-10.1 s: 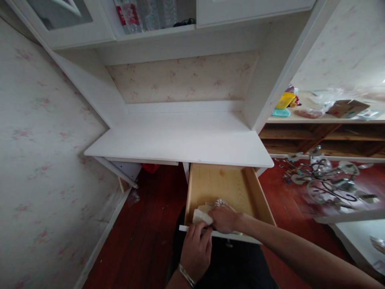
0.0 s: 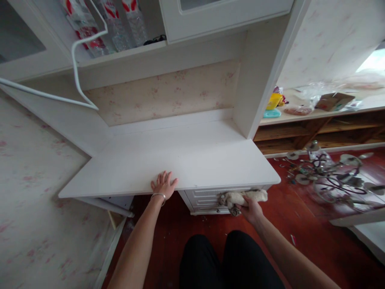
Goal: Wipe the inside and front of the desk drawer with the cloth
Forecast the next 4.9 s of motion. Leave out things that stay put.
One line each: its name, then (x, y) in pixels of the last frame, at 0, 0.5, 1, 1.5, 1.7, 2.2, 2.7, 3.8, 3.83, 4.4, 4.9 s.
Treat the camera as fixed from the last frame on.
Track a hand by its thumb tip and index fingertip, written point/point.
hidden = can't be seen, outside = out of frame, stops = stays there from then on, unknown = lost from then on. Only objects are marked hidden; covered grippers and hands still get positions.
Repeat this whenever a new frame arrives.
cream cloth with dark pattern: (219, 199) (236, 195) (197, 200) (213, 203) (222, 204) (196, 201) (213, 204) (216, 198) (211, 199) (230, 198) (248, 197)

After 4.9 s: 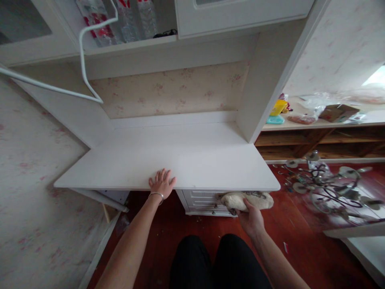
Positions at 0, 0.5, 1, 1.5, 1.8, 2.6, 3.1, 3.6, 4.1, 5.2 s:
cream cloth with dark pattern: (245, 201) (253, 185) (193, 157) (193, 163) stops
right hand: (243, 198)/(246, 194) (258, 188)/(257, 180) (194, 163)/(194, 161) (242, 172)/(240, 171) (260, 169)/(262, 167) (249, 179)/(260, 166) unknown

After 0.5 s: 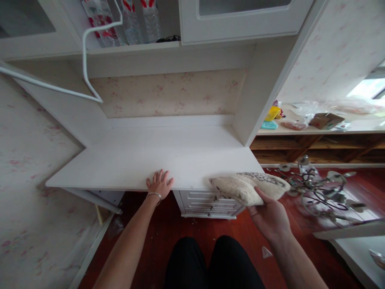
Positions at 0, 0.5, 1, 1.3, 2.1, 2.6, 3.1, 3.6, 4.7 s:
cream cloth with dark pattern: (249, 187) (191, 159) (191, 164) stops
right hand: (254, 189)/(253, 181) (193, 164)/(193, 162) (239, 174)/(237, 173) (256, 172)/(258, 169) (245, 181)/(256, 168) unknown

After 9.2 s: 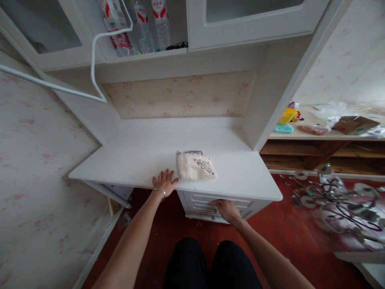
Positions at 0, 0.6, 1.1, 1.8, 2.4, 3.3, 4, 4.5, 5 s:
cream cloth with dark pattern: (195, 166) (195, 166) (195, 166) (198, 167) (200, 174) (233, 240) (225, 253) (242, 262) (238, 263)
wooden drawer with white front: (220, 201) (226, 231) (226, 248) (228, 248) (227, 249) (240, 279) stops
left hand: (177, 179)/(173, 172) (177, 179)/(172, 171) (178, 184)/(174, 173) (193, 176)/(186, 165) (198, 173)/(194, 169) (229, 229)/(229, 203) (223, 227)/(231, 225) (225, 259)/(230, 242) (224, 266)/(219, 245)
right hand: (217, 202)/(216, 206) (226, 273)/(223, 284) outside outside outside (265, 246)/(250, 231) (262, 265)/(239, 240) (257, 248)/(240, 248) (256, 258)/(242, 251)

